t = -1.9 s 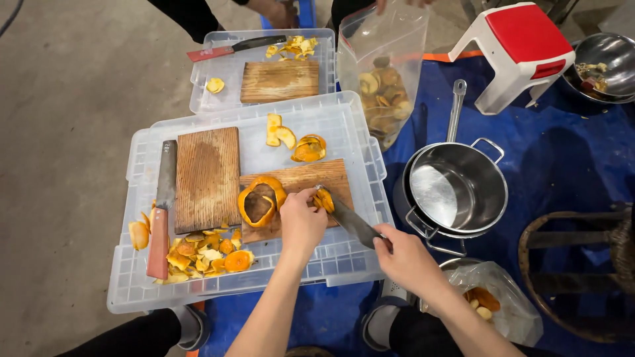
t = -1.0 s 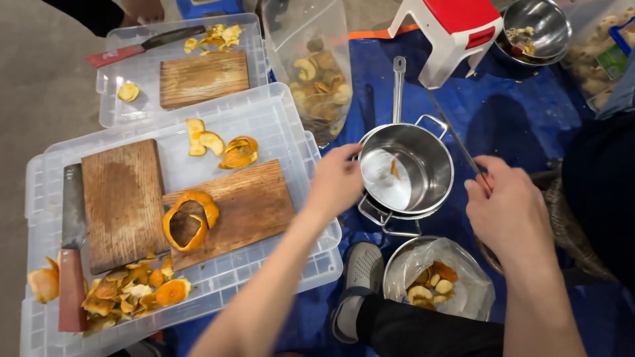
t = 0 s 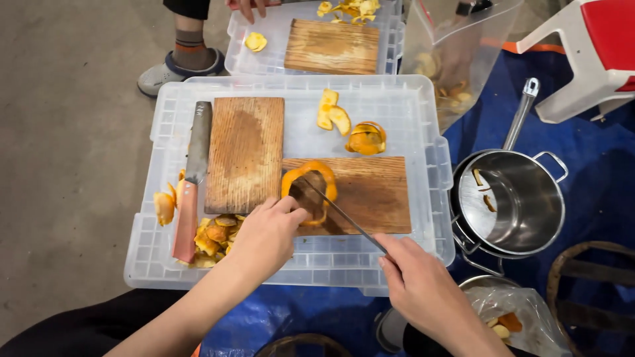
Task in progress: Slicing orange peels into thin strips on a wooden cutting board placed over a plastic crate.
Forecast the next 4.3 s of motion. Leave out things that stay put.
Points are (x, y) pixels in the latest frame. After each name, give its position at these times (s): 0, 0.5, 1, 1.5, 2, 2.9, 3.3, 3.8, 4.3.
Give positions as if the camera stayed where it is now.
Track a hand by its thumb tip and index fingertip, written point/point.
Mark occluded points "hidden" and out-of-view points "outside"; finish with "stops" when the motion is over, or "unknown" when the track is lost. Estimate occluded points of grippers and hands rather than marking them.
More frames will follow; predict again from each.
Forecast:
kitchen knife with red handle: (369, 238) (394, 234) (389, 242) (375, 242) (396, 240) (404, 242) (401, 241) (390, 242) (385, 237)
long spiral orange peel: (310, 188) (320, 182) (329, 179) (327, 181) (333, 182) (313, 174) stops
left hand: (282, 229)/(300, 222) (305, 218)/(300, 209) (329, 203)/(323, 213) (332, 210)/(327, 209) (336, 222)/(335, 205) (288, 193)/(293, 191) (321, 196)/(320, 192) (326, 201)/(313, 201) (321, 197)/(305, 210)
right hand: (384, 259)/(372, 237) (404, 260)/(391, 242) (404, 266)/(394, 244) (387, 267)/(380, 253) (405, 259)/(390, 247) (415, 267)/(401, 258) (412, 263)/(402, 244) (403, 262)/(394, 241) (400, 264)/(394, 241)

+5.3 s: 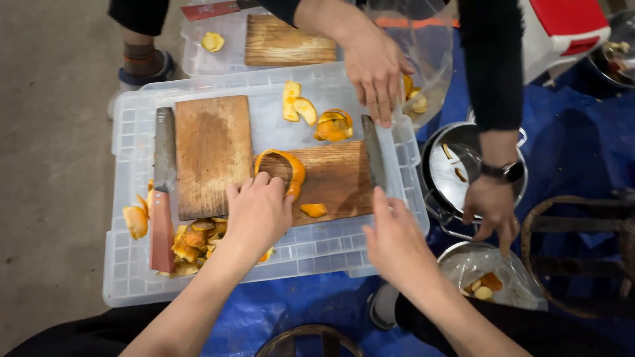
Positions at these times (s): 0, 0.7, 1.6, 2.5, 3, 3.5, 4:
kitchen knife with red handle: (379, 183) (381, 193) (383, 194) (420, 197) (354, 225) (356, 217) (370, 211)
long spiral orange peel: (282, 173) (280, 175) (274, 180) (274, 180) (275, 180) (274, 181) (263, 190)
left hand: (291, 200)/(277, 200) (292, 213)/(276, 202) (388, 260)/(399, 249) (298, 225)/(286, 230) (289, 207)/(280, 210) (279, 210)/(278, 206) (269, 219)/(266, 225)
right hand: (369, 227)/(378, 190) (558, 295)/(584, 302) (593, 117)/(595, 98) (414, 224)/(412, 230) (369, 241)/(369, 237) (373, 231)/(373, 230) (389, 221)/(390, 223)

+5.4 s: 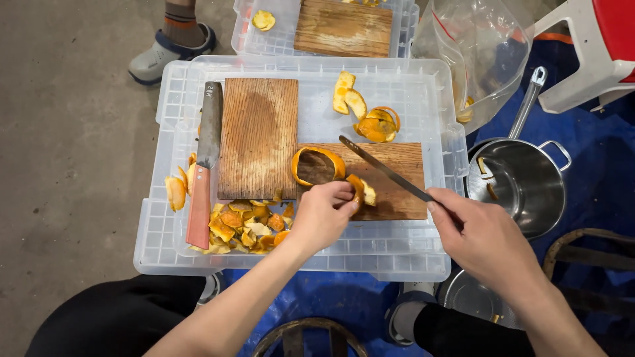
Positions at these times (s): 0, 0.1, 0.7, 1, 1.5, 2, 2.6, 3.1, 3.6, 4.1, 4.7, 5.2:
kitchen knife with red handle: (419, 193) (418, 190) (406, 240) (445, 211) (404, 221) (381, 227) (380, 229) (382, 221) (388, 228) (379, 232) (368, 237) (363, 230)
long spiral orange peel: (317, 166) (317, 166) (321, 163) (335, 178) (343, 177) (337, 182) (334, 182) (326, 188) (337, 187) (335, 190) (328, 192) (324, 188)
small orange peel piece: (369, 194) (369, 194) (369, 194) (405, 150) stops
curved orange peel piece: (355, 187) (363, 185) (362, 189) (390, 150) stops
short orange peel piece: hidden hidden hidden hidden hidden (357, 175) (357, 175) (362, 170) (375, 165) stops
left hand: (356, 202)/(358, 191) (359, 207)/(358, 199) (306, 176)/(294, 145) (321, 190)/(321, 159) (348, 217)/(332, 179) (348, 218)/(333, 179) (348, 217)/(337, 177) (316, 209)/(335, 179) (328, 196)/(332, 173) (327, 191)/(318, 186) (316, 197)/(305, 193) (320, 189)/(315, 196)
right hand: (434, 208)/(421, 204) (433, 206)/(423, 198) (418, 254)/(416, 257) (454, 229)/(468, 247) (406, 238)/(410, 248) (387, 251)/(400, 259) (399, 259)/(402, 268) (385, 237)/(395, 249) (389, 246)/(399, 259) (384, 254)/(395, 262) (375, 259)/(386, 270) (379, 250)/(380, 262)

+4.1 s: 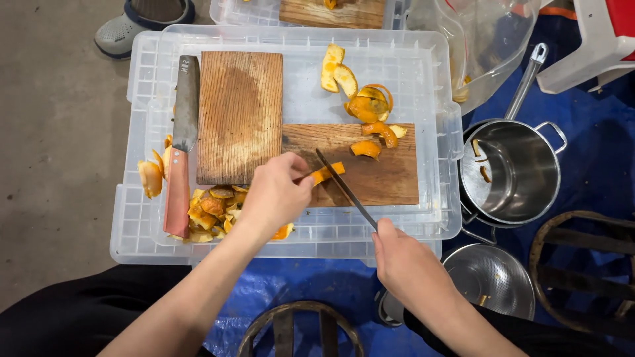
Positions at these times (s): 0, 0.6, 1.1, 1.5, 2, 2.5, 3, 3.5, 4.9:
kitchen knife with red handle: (369, 218) (358, 224) (353, 217) (349, 213) (350, 220) (343, 222) (358, 216) (387, 217) (411, 203)
long spiral orange peel: (323, 175) (316, 177) (312, 173) (306, 183) (308, 177) (310, 175) (310, 175) (324, 165) (337, 147)
left hand: (315, 176)/(306, 171) (303, 182)/(291, 179) (307, 174)/(302, 181) (284, 193)/(295, 185) (298, 182)/(290, 177) (296, 184)/(291, 179) (301, 178)/(298, 165) (324, 166)/(317, 158) (319, 161)/(323, 163)
right hand: (374, 241)/(385, 249) (365, 246)/(376, 258) (369, 237)/(370, 250) (382, 249)/(364, 235) (355, 240)/(368, 250) (364, 246)/(361, 250) (359, 234)/(366, 249) (384, 237)/(395, 255) (410, 221)/(420, 242)

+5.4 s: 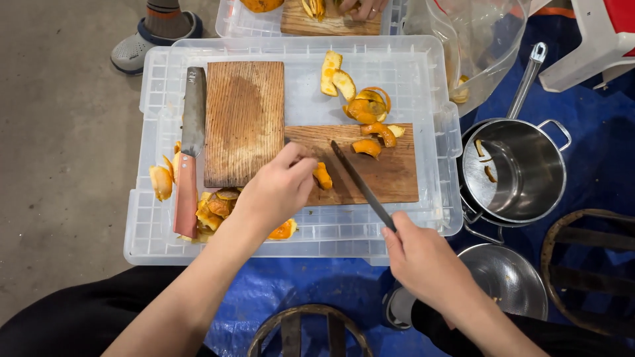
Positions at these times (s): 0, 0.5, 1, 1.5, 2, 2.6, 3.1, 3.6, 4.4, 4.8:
kitchen knife with red handle: (384, 215) (367, 220) (365, 217) (360, 221) (359, 220) (350, 212) (357, 214) (392, 183) (455, 149) (478, 138)
long spiral orange peel: (322, 177) (324, 177) (324, 177) (323, 175) (321, 175) (322, 175) (324, 179) (330, 178) (355, 175) (355, 175)
short orange peel piece: (367, 147) (367, 147) (367, 147) (367, 147) (367, 147) (367, 147) (367, 147) (367, 147) (370, 150) (398, 119)
left hand: (306, 170)/(311, 169) (312, 182)/(319, 171) (311, 187)/(323, 180) (313, 185)/(319, 185) (313, 185)/(320, 185) (313, 187)/(319, 186) (315, 186)/(322, 183) (317, 184)/(324, 182) (359, 158)/(359, 149) (395, 133)/(388, 117)
right hand: (385, 231)/(397, 250) (370, 237)/(380, 253) (370, 237)/(382, 253) (364, 241)/(377, 254) (371, 243)/(376, 252) (358, 229)/(363, 237) (361, 232)/(373, 245) (390, 203)/(394, 220) (453, 165)/(454, 189) (473, 155)/(473, 177)

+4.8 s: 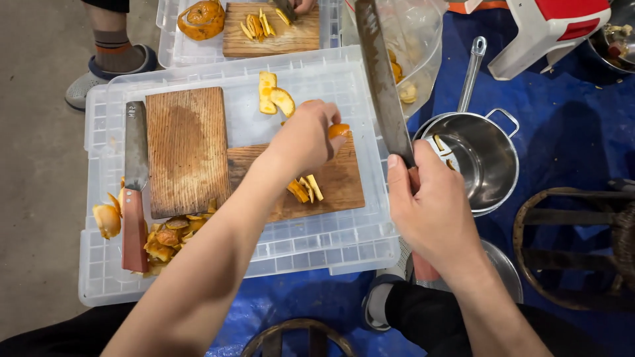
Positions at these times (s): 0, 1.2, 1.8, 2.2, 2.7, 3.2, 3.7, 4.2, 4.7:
kitchen knife with red handle: (399, 145) (401, 143) (321, 202) (311, 226) (312, 228) (308, 227) (303, 233) stops
small orange peel piece: hidden hidden (229, 214) (235, 192) (248, 195) (249, 193) stops
short orange peel piece: (338, 131) hidden (245, 196) (245, 196) (253, 198) (253, 195) stops
left hand: (341, 144)/(333, 130) (279, 152)/(281, 152) (246, 215)/(238, 220) (250, 192)/(246, 199) (249, 195)/(258, 196) (250, 193)/(245, 193) (247, 195)/(247, 193) (251, 195)/(253, 192) (253, 194)/(254, 193)
right hand: (396, 162)/(400, 183) (397, 161)/(401, 183) (319, 218)/(337, 235) (311, 240)/(328, 255) (312, 244)/(327, 255) (313, 244)/(327, 256) (307, 250)/(319, 261) (315, 251)/(320, 264) (318, 255)/(322, 267)

